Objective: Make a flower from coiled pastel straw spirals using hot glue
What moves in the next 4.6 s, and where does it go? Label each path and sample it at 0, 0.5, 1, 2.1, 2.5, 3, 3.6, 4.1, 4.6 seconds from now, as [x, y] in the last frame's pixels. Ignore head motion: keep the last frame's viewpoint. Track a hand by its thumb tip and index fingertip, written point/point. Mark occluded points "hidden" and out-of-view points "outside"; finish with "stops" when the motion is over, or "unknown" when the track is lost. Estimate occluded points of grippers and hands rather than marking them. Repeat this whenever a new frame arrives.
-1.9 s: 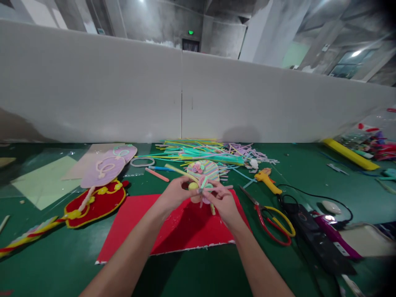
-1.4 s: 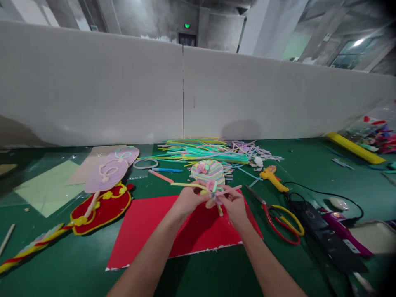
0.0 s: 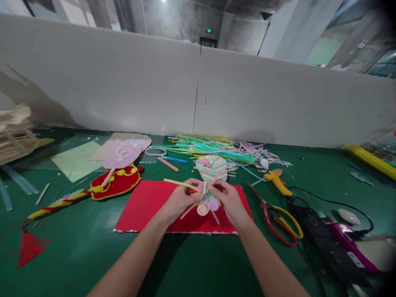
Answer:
pastel spiral flower with loose stems: [205, 200] [205, 202] [205, 201] [201, 192] [201, 193] [210, 190] [208, 157] [210, 147] [212, 151]
left hand: [205, 197]/[203, 188] [205, 200]/[203, 190] [205, 198]/[200, 190] [200, 192]/[194, 181] [201, 192]/[195, 182] [170, 171]/[165, 160] [202, 158]/[203, 151] [204, 144]/[197, 146] [208, 152]/[205, 148]
right hand: [209, 187]/[209, 187] [209, 190]/[211, 191] [208, 190]/[210, 188] [202, 194]/[209, 175] [201, 197]/[205, 186] [211, 192]/[211, 179] [225, 157]/[226, 144] [215, 151]/[210, 149] [215, 154]/[212, 156]

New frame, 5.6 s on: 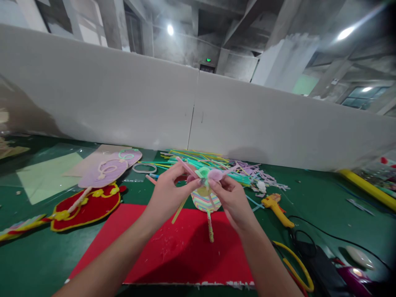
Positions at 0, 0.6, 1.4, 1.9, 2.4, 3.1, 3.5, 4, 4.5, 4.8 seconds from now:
pastel spiral flower with loose stems: [207, 178] [206, 178] [203, 187] [209, 187] [217, 189] [223, 202] [213, 188] [210, 184] [208, 186] [207, 188]
left hand: [201, 180]/[199, 179] [192, 171]/[195, 167] [194, 184]/[189, 184] [204, 188]/[196, 187] [212, 189]/[205, 192] [214, 196]/[214, 204] [206, 186]/[205, 190] [204, 185]/[203, 189] [199, 184]/[195, 184] [199, 184]/[194, 186]
right hand: [209, 181]/[207, 176] [210, 181]/[210, 179] [207, 190]/[206, 186] [212, 190]/[213, 188] [219, 191]/[218, 189] [224, 202]/[226, 198] [213, 191]/[219, 178] [213, 192]/[209, 175] [208, 192]/[206, 179] [206, 195]/[206, 182]

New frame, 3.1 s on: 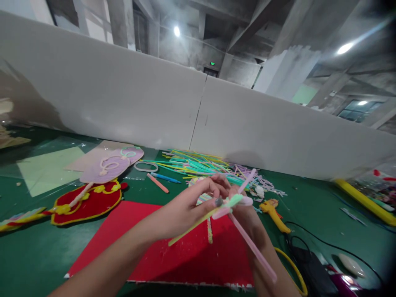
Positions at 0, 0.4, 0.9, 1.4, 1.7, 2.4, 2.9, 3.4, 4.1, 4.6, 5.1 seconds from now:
pastel spiral flower with loose stems: [229, 204] [218, 190] [215, 185] [213, 187] [212, 189] [209, 192] [209, 196] [209, 194] [211, 183] [210, 186] [213, 183]
left hand: [220, 197]/[220, 205] [212, 187]/[211, 192] [210, 186]/[209, 190] [204, 185]/[200, 185] [204, 186]/[199, 187] [202, 189]/[199, 193] [203, 192]/[199, 199] [199, 184]/[201, 192] [199, 175]/[200, 177] [201, 174]/[202, 176] [203, 173]/[203, 174]
right hand: [230, 204]/[231, 200] [218, 192]/[224, 180] [218, 193]/[214, 177] [213, 193]/[211, 181] [211, 196]/[211, 184] [211, 199]/[210, 188] [211, 203]/[209, 192] [213, 196]/[211, 186] [217, 181]/[213, 178] [211, 189]/[209, 178] [214, 186]/[213, 177]

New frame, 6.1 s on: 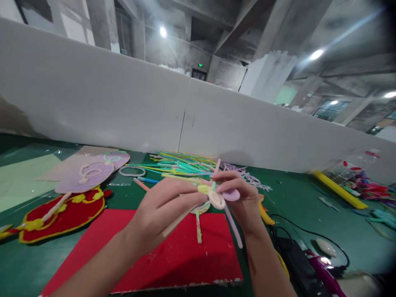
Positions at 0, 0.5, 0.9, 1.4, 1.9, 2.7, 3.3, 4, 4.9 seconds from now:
pastel spiral flower with loose stems: [213, 191] [206, 190] [206, 188] [204, 185] [201, 182] [198, 191] [200, 188] [206, 184] [202, 184]
left hand: [193, 205]/[209, 204] [185, 211]/[196, 213] [191, 208]/[200, 209] [192, 202]/[204, 199] [194, 189]/[198, 189] [195, 193]/[201, 191] [191, 193]/[197, 195] [190, 207]/[205, 204] [196, 191]/[197, 188]
right hand: [216, 192]/[218, 192] [220, 179]/[212, 170] [211, 186]/[206, 188] [206, 185]/[205, 187] [202, 187]/[199, 184] [201, 198]/[198, 193] [207, 193]/[204, 181] [208, 187]/[208, 184] [203, 200]/[203, 189]

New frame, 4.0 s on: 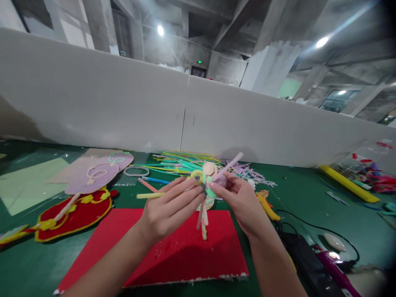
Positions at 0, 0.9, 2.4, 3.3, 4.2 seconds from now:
pastel spiral flower with loose stems: [208, 181] [204, 182] [215, 168] [201, 178] [198, 183]
left hand: [193, 204]/[208, 201] [199, 189]/[200, 185] [195, 191]/[196, 195] [191, 182]/[195, 171] [193, 182]/[193, 182]
right hand: [210, 185]/[211, 181] [205, 197]/[205, 186] [218, 173]/[218, 173] [204, 182]/[206, 180] [201, 185]/[200, 181]

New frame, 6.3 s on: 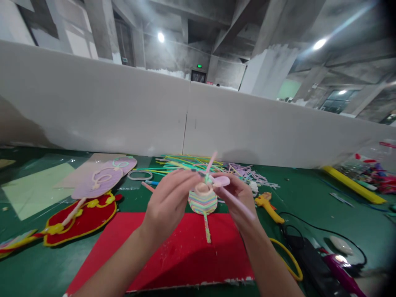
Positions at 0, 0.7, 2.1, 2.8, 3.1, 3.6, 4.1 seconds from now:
pastel spiral flower with loose stems: [209, 181] [205, 189] [200, 182] [202, 185] [201, 184] [201, 184] [197, 182]
left hand: [189, 190]/[203, 181] [205, 188]/[205, 185] [200, 182]/[200, 180] [202, 186]/[200, 186] [202, 185]/[200, 183] [201, 183]/[204, 179] [195, 180]/[198, 181]
right hand: [214, 187]/[213, 178] [209, 198]/[211, 188] [210, 200]/[204, 194] [204, 197]/[204, 198] [206, 190]/[211, 194] [206, 188]/[212, 191] [201, 194]/[210, 180]

